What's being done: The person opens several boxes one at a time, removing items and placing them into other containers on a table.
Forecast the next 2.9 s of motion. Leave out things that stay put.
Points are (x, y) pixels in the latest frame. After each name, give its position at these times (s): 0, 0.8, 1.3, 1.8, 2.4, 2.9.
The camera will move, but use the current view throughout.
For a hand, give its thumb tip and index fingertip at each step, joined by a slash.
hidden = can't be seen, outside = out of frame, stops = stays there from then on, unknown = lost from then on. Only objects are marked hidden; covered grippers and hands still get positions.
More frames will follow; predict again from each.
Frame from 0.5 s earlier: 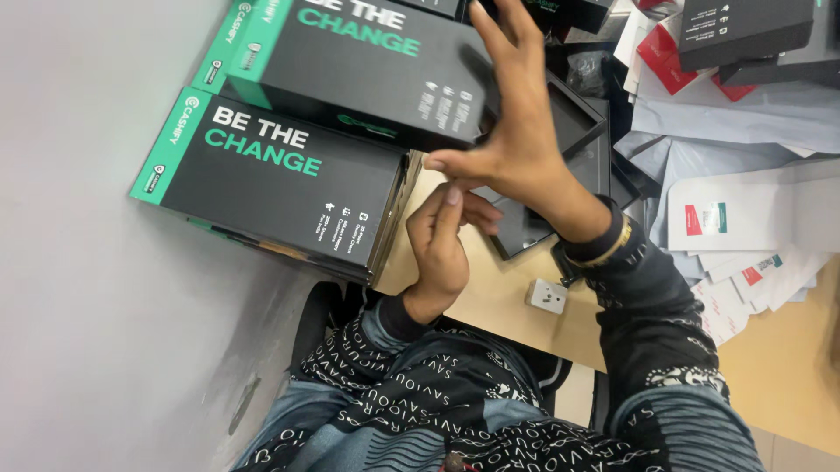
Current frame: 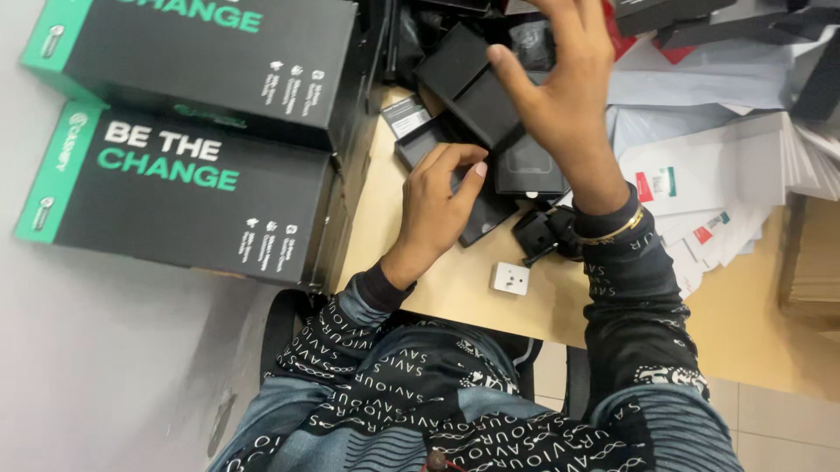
black box lid with green corners: (669, 10) outside outside outside outside (708, 166)
open black box half: (822, 85) (822, 85) (822, 85) outside (838, 114) (729, 132)
left hand: (478, 164)/(480, 153) (567, 52)/(576, 35) outside (518, 30)/(593, 14) (606, 168)/(680, 175) (512, 166)/(572, 153)
right hand: (498, 56)/(536, 0) (648, 5)/outside (537, 62)/(569, 30) outside (778, 127)/(820, 116) (707, 251)/(740, 231)

